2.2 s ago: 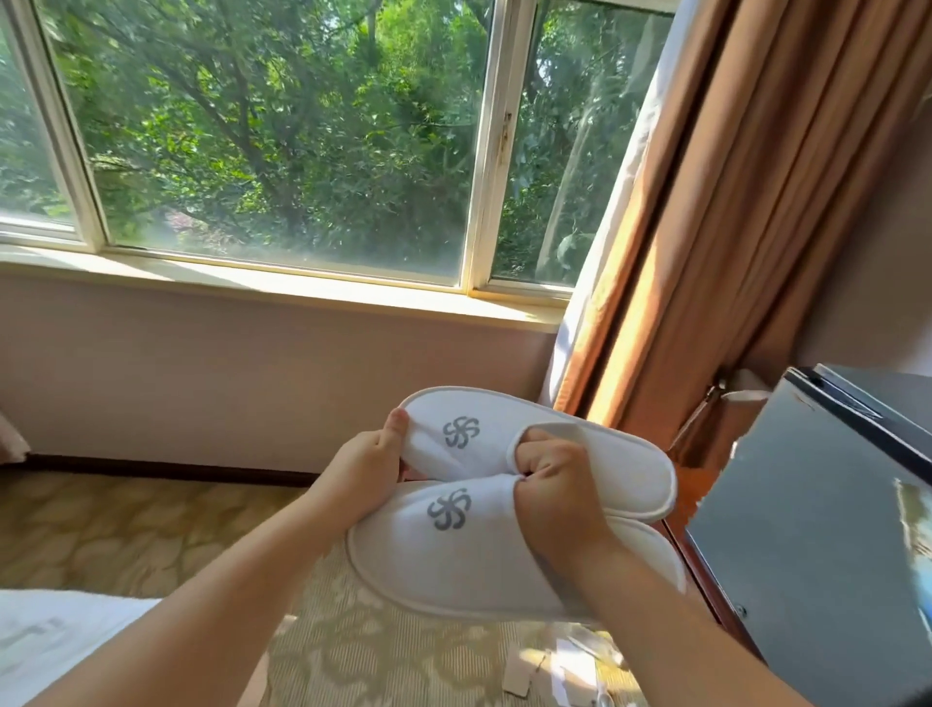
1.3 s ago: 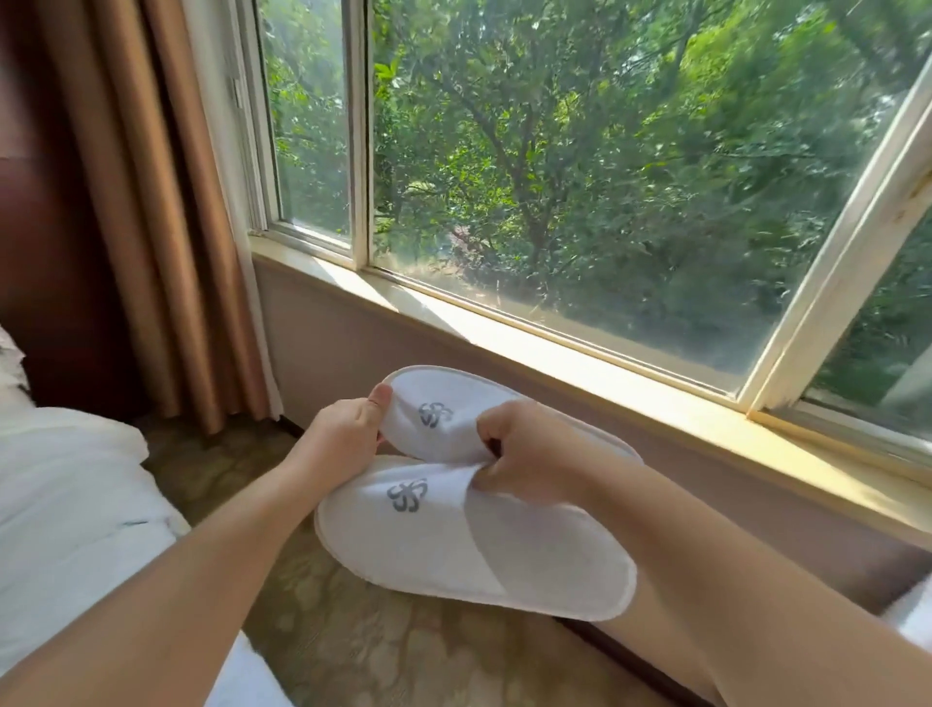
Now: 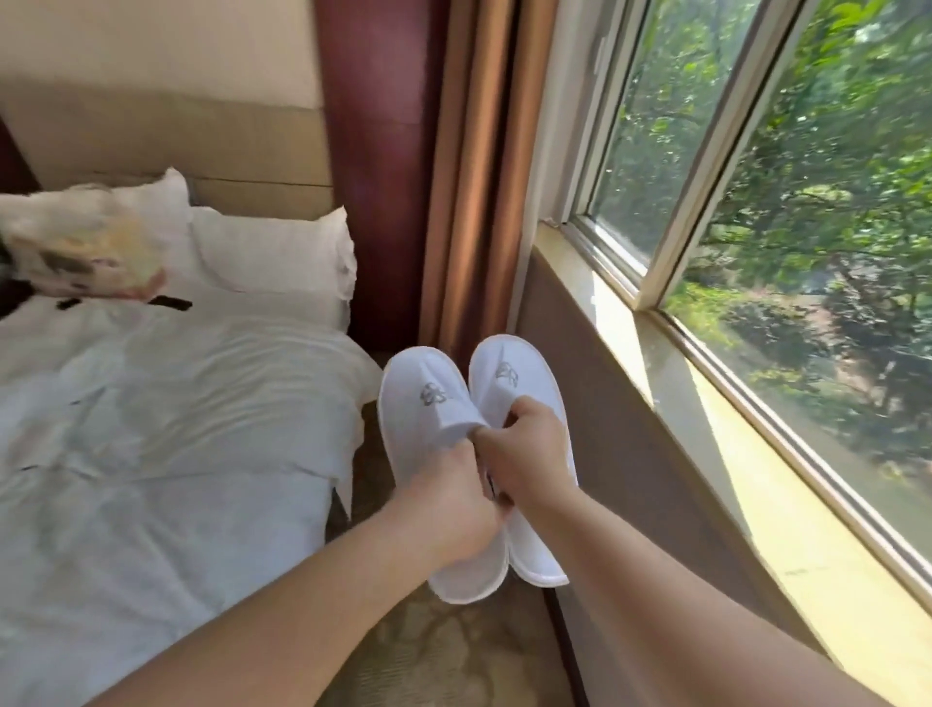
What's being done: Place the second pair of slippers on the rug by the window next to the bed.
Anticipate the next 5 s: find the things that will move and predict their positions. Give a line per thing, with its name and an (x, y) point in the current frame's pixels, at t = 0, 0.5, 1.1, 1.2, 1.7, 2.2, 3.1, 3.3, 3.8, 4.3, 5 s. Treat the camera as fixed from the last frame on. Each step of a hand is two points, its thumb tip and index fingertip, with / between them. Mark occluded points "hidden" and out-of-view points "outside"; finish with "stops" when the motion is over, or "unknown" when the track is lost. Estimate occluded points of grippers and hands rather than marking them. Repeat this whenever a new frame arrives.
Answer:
white slipper with grey logo: (441, 466) (390, 378) (358, 404) (359, 424) (373, 538) (370, 589) (357, 631) stops
white slipper with grey logo: (527, 452) (458, 416) (400, 440) (397, 462) (403, 596) (384, 636) (362, 678) stops
left hand: (506, 486)/(482, 467) (433, 419)/(414, 405) (372, 437)/(369, 445) (369, 459)/(367, 466) (372, 575)/(376, 579) (361, 610)/(364, 610) (322, 623)/(320, 626) (313, 624)/(312, 634) (318, 602)/(317, 624) stops
right hand: (486, 440)/(503, 438) (424, 405)/(432, 401) (374, 434)/(380, 437) (375, 454)/(383, 454) (385, 562)/(376, 574) (370, 624)/(378, 618) (360, 660)/(362, 655) (362, 659)/(360, 654) (392, 588)/(401, 592) (397, 599)/(407, 613) (394, 592)/(403, 604)

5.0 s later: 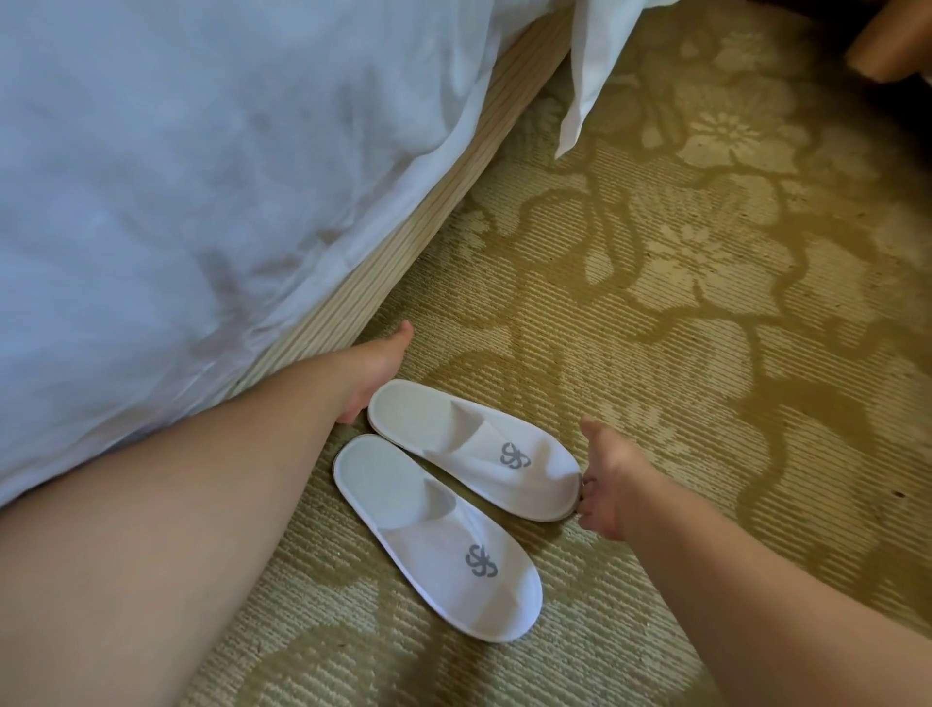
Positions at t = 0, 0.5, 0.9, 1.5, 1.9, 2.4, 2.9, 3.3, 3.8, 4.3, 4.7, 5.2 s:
white slipper with grey logo: (438, 538) (438, 538) (438, 538) (435, 539) (438, 529) (443, 522) (442, 517) stops
left hand: (413, 320)/(384, 365) (411, 317)/(380, 359) (397, 336)/(359, 370) (399, 365)/(355, 400) (398, 365)/(354, 400) (399, 362)/(356, 396) (397, 358)/(357, 391) (394, 358)/(354, 388) (390, 358)/(355, 393) (381, 366)/(347, 400) (381, 370)/(354, 404) (413, 340)/(378, 366)
right hand: (585, 419)/(584, 454) (586, 423)/(586, 464) (600, 460)/(600, 478) (558, 535)/(540, 586) (563, 511)/(547, 564) (576, 478)/(557, 517) (575, 478)/(557, 510) (581, 478)/(565, 532) (574, 481)/(558, 528) (570, 479)/(546, 528) (567, 477)/(546, 531) (587, 441)/(590, 492)

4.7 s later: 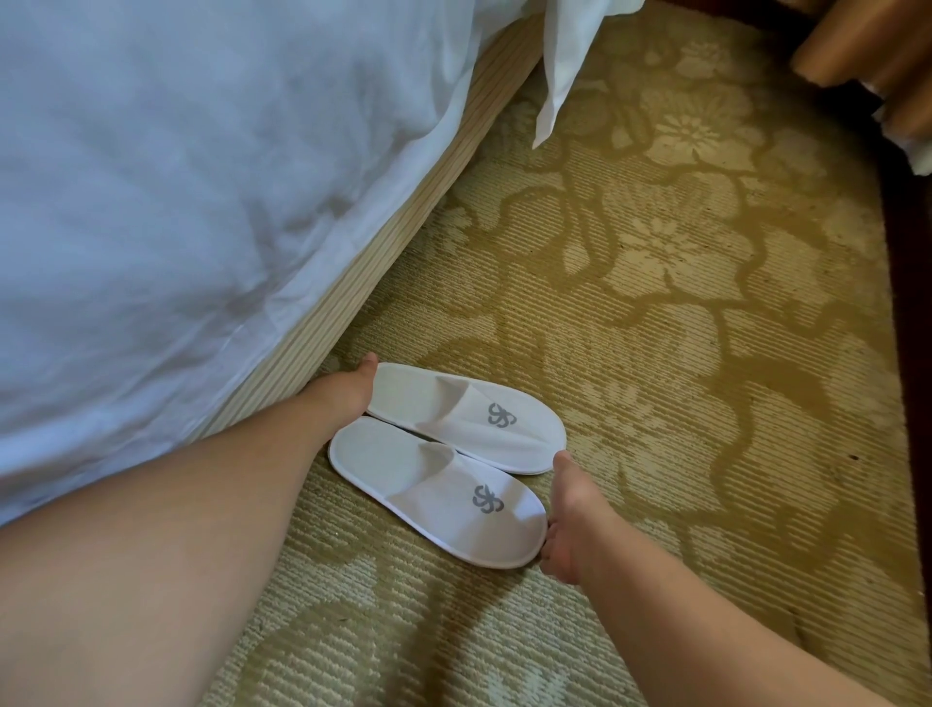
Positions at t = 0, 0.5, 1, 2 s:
left hand: (374, 354)/(348, 391) (404, 324)/(370, 353) (404, 311)/(379, 337) (399, 340)/(345, 381)
right hand: (554, 449)/(536, 503) (570, 414)/(575, 465) (569, 378)/(573, 430) (558, 441)/(563, 495)

